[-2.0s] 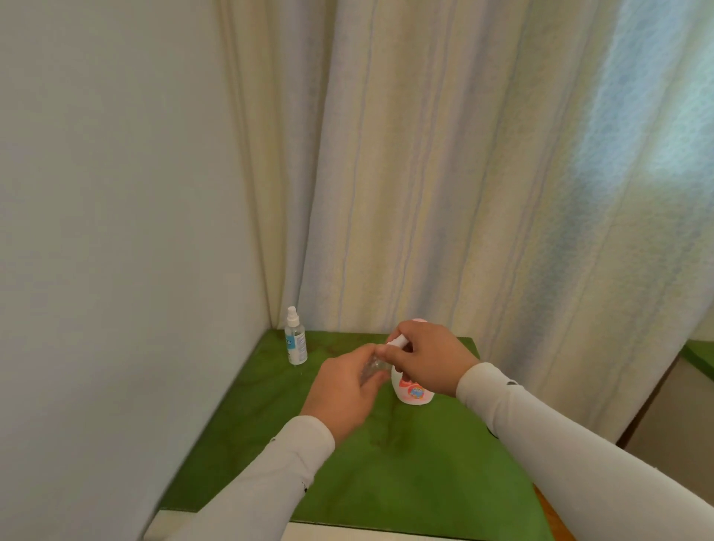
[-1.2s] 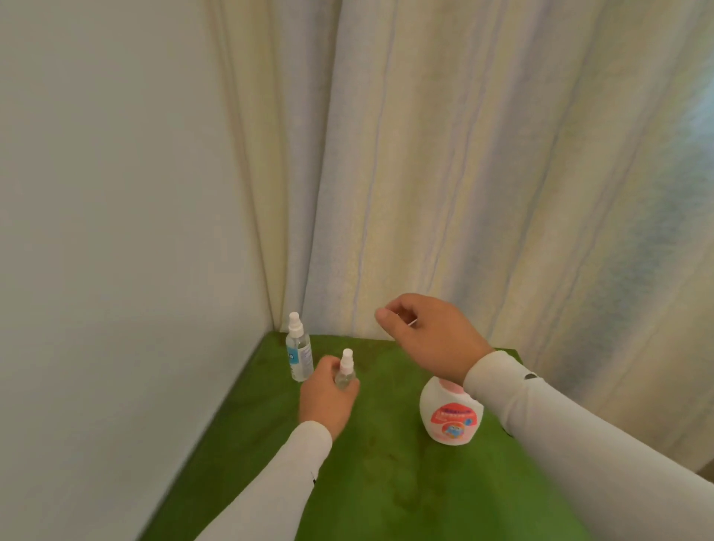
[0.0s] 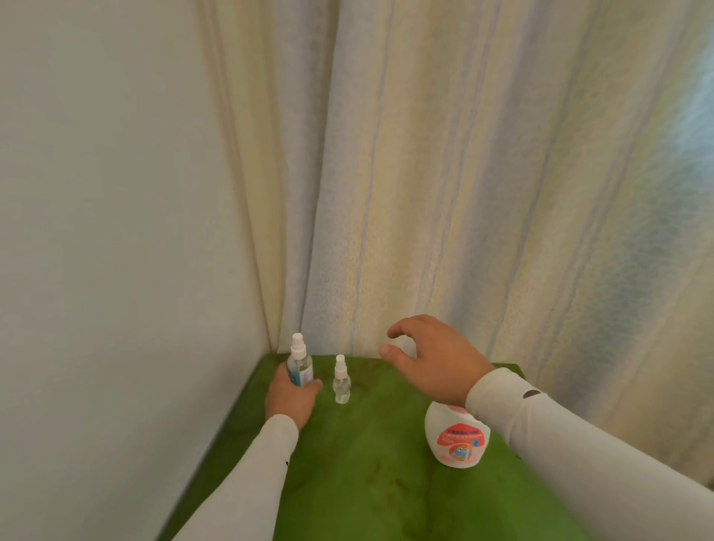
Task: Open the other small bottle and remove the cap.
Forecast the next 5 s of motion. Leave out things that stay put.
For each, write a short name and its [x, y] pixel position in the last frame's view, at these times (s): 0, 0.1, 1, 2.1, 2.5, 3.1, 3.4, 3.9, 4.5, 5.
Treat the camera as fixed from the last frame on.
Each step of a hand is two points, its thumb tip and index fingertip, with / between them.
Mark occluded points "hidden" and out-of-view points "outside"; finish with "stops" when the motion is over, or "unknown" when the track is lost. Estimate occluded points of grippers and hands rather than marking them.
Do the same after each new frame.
clear bottle with blue label: [300, 374] [296, 376] [464, 422] [475, 478] [449, 487] [339, 458] [340, 457] [341, 461] [337, 477] [340, 484]
white spray cap with tube: [298, 346] [294, 349] [682, 434] hidden hidden outside outside outside hidden hidden
left hand: [322, 382]/[295, 361] [315, 381]/[293, 365] [541, 470]/[472, 412] [544, 529]/[493, 471] [506, 533]/[459, 485] [368, 474]/[353, 451] [370, 470]/[354, 448] [368, 474]/[353, 456] [364, 487]/[348, 472] [365, 498]/[352, 484]
right hand: [378, 341]/[383, 328] [380, 342]/[385, 329] [467, 327]/[511, 397] [489, 413]/[503, 430] [474, 428]/[484, 430] [424, 515]/[434, 513] [404, 503]/[414, 500] [396, 503]/[415, 493] stops

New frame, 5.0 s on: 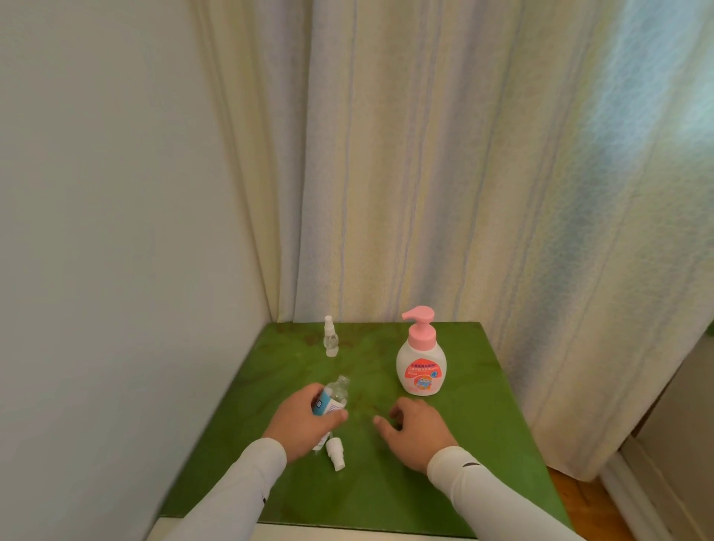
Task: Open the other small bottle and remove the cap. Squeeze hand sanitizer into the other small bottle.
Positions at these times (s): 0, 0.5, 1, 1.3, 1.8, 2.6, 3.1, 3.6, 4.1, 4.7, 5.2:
clear bottle with blue label: [328, 403] [330, 386] [335, 370] [303, 354] [271, 363] [308, 362] [310, 364] [309, 366] [308, 367] [343, 359] [382, 334]
white spray cap with tube: [335, 451] [335, 451] [335, 451] [335, 451] [280, 458] [398, 399] [400, 401] [400, 403] [398, 403] [398, 410] [398, 410]
left hand: [346, 410]/[337, 402] [348, 392]/[337, 383] [354, 376]/[344, 367] [322, 358]/[309, 349] [291, 367]/[277, 362] [328, 366]/[315, 359] [330, 369]/[318, 363] [328, 371]/[316, 364] [327, 373]/[316, 365] [361, 365]/[350, 339] [392, 345]/[390, 325]
right hand: [375, 414]/[389, 412] [437, 320]/[446, 354] [436, 290]/[436, 301] [345, 366]/[352, 371] [293, 457]/[294, 445] [395, 394]/[405, 393] [401, 395]/[409, 393] [391, 393]/[406, 393] [389, 389]/[405, 393] [450, 293]/[454, 323] [413, 278]/[413, 301]

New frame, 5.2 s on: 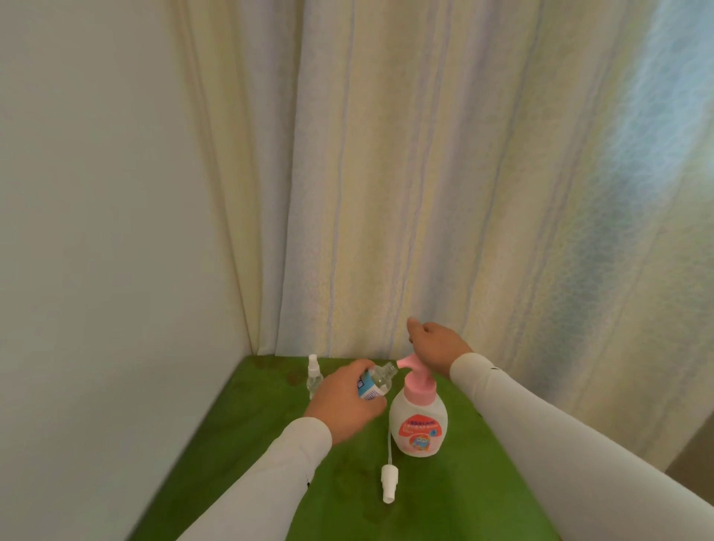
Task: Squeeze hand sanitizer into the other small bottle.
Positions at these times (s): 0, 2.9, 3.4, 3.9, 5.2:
clear bottle with blue label: [374, 383] [389, 373] [390, 373] [391, 383] [387, 382]
left hand: [385, 397]/[383, 372] [393, 380]/[389, 367] [393, 382]/[388, 370] [392, 389]/[388, 376] [392, 393]/[387, 379]

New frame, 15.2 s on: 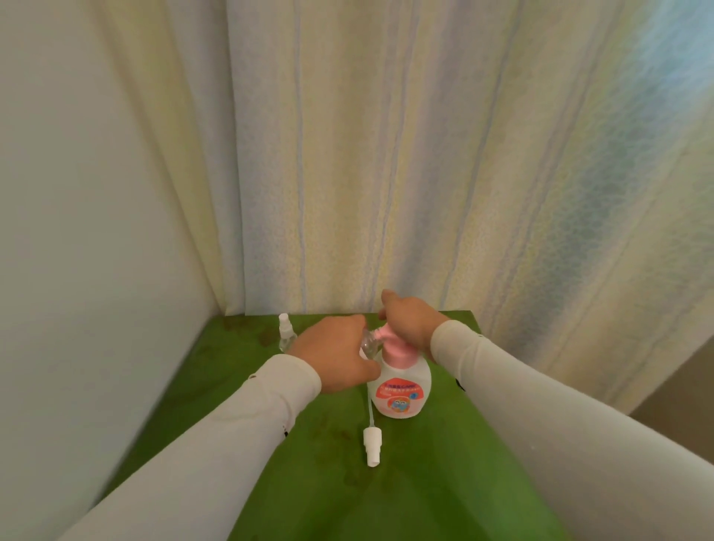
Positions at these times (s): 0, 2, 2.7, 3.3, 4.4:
right hand: [384, 302]/[381, 315] [388, 297]/[381, 317] [388, 303]/[378, 318] [383, 285]/[377, 309] [390, 297]/[377, 317]

